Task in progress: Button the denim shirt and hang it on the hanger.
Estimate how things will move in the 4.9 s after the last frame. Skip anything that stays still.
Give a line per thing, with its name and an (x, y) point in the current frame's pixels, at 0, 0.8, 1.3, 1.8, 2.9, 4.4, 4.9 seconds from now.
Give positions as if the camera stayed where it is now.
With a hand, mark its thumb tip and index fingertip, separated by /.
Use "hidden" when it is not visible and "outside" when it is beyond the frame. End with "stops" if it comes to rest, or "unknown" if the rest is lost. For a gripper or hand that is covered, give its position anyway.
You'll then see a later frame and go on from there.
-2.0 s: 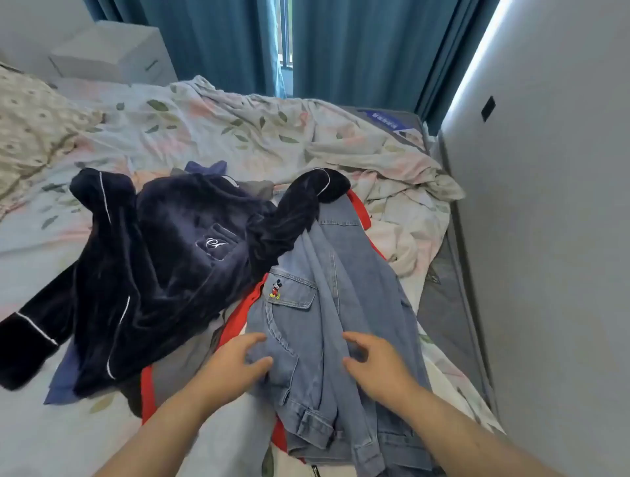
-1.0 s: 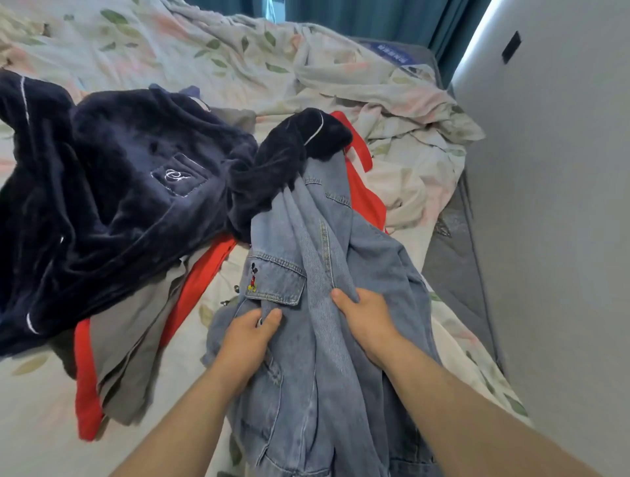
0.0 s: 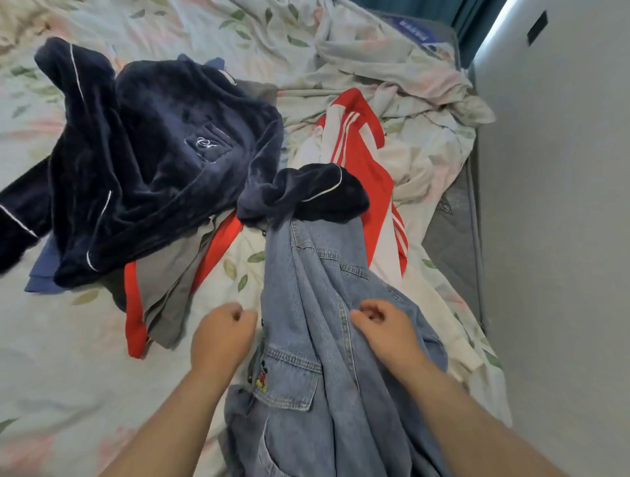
light blue denim shirt with Mickey Mouse patches: (325, 369) (346, 384) (340, 412) (332, 421) (357, 433) (353, 444) (396, 435)
left hand: (250, 314)/(240, 329) (334, 390)/(340, 386) (331, 429)/(342, 426) (270, 280)/(285, 297) (350, 370)/(342, 378) (337, 339)/(338, 352) (287, 256)/(280, 273)
right hand: (349, 313)/(355, 308) (381, 397)/(377, 391) (344, 297)/(348, 281) (351, 305)/(346, 293) (379, 356)/(383, 352) (425, 442)/(417, 450) (610, 409)/(602, 411)

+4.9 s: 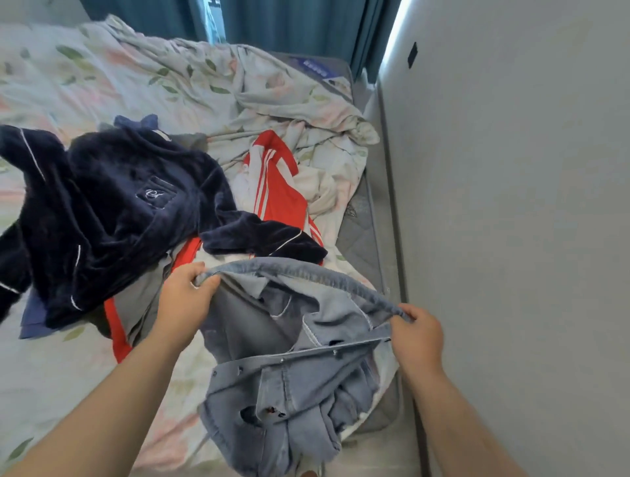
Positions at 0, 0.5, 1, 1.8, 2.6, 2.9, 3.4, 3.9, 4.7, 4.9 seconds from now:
light blue denim shirt with Mickey Mouse patches: (290, 359) (256, 287) hidden hidden hidden hidden hidden hidden hidden hidden
left hand: (216, 275)/(213, 286) outside unknown
right hand: (396, 322)/(387, 323) (539, 141)/(548, 127) unknown

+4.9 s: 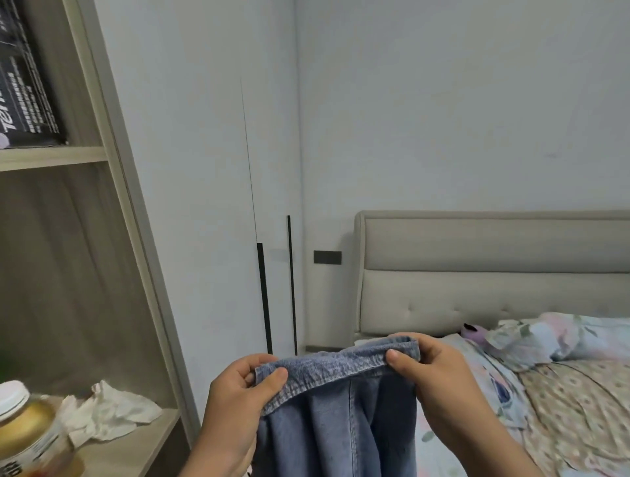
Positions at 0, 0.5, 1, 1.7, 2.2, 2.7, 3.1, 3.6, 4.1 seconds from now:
light blue denim shirt with Mickey Mouse patches: (337, 413) (320, 339) (308, 319) (292, 306) (290, 309) (301, 308) (305, 304) (307, 298) (303, 295)
white wardrobe door with black handle: (272, 202) (272, 202) (272, 202) (270, 215) (275, 220) (312, 217) (321, 223) (328, 221) (325, 212)
left hand: (282, 375)/(276, 363) (280, 310)/(276, 300) (281, 300)/(275, 293) (273, 293)/(271, 284) (272, 300)/(270, 291) (284, 300)/(282, 290) (287, 294)/(286, 285) (290, 288)/(288, 281) (284, 281)/(282, 276)
right hand: (387, 358)/(381, 346) (356, 300)/(354, 291) (331, 286)/(330, 279) (262, 257)/(262, 252) (264, 260)/(274, 260) (321, 255)/(327, 253) (342, 250)/(346, 249) (359, 243)/(360, 240) (340, 241)/(340, 239)

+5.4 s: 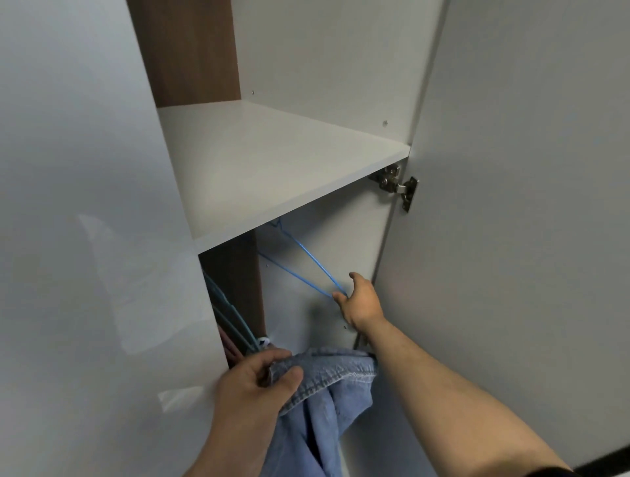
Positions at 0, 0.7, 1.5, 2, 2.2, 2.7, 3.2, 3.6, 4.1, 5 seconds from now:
light blue denim shirt with Mickey Mouse patches: (317, 413) (315, 407) (314, 434) outside outside outside hidden hidden hidden hidden
blue wire hanger: (290, 254) (288, 255) (291, 270) (346, 361) (353, 450) hidden hidden hidden hidden hidden
left hand: (297, 371)/(294, 362) (294, 380)/(290, 366) (292, 403)/(289, 388) (276, 431)/(272, 413) (267, 469)/(266, 444) outside unknown
right hand: (333, 293)/(349, 276) (322, 301)/(322, 310) (352, 303)/(340, 313) (412, 418)/(401, 439) outside outside unknown

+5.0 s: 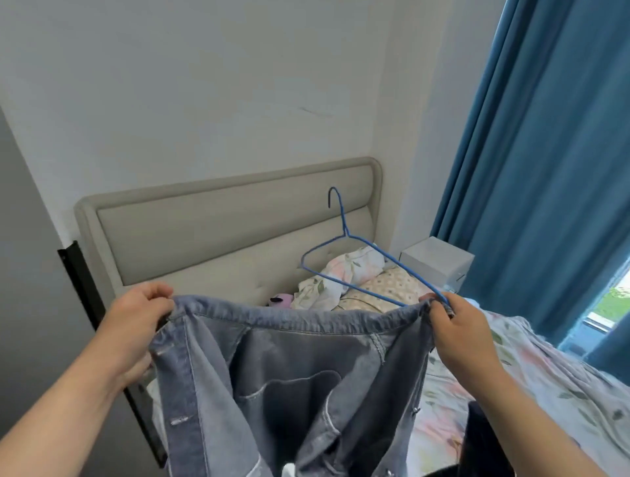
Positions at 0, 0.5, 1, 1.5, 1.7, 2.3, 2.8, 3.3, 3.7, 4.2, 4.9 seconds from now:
light blue denim shirt with Mickey Mouse patches: (295, 393) (278, 359) (259, 352) (267, 352) (264, 361) (269, 360) (261, 383) (259, 400) (272, 399) (273, 400) (288, 399)
blue wire hanger: (359, 264) (334, 288) (284, 307) (273, 312) (272, 317) (258, 314) (274, 288) (294, 343) (272, 359) (267, 371) (264, 365)
left hand: (171, 305)/(175, 293) (208, 324)/(214, 315) (192, 331)/(197, 323) (207, 328)/(213, 324) (212, 333)/(218, 330) (235, 345)/(230, 359) (221, 366)/(216, 380) (194, 390)/(200, 397) (223, 367)/(222, 373) (276, 387)/(279, 383) (274, 383)/(275, 384)
right hand: (433, 302)/(420, 305) (366, 310)/(361, 316) (333, 302)/(324, 302) (322, 313)/(316, 312) (317, 320)/(311, 321) (307, 305)/(303, 312) (328, 296)/(324, 304) (350, 341)/(349, 348) (329, 348)/(327, 356) (320, 364)/(315, 366) (347, 329)/(341, 330)

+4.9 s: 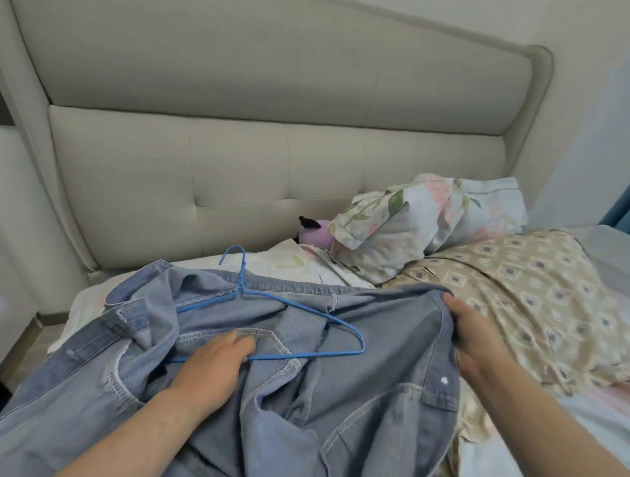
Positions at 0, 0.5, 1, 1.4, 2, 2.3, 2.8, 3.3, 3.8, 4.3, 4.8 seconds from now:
light blue denim shirt with Mickey Mouse patches: (266, 398) (235, 405) (225, 453) (223, 476) outside outside outside outside outside outside outside
left hand: (244, 354)/(246, 357) (245, 373)/(255, 362) outside outside outside outside outside outside outside outside outside
right hand: (438, 295)/(421, 295) (285, 329)/(277, 324) outside outside outside outside outside outside outside outside outside

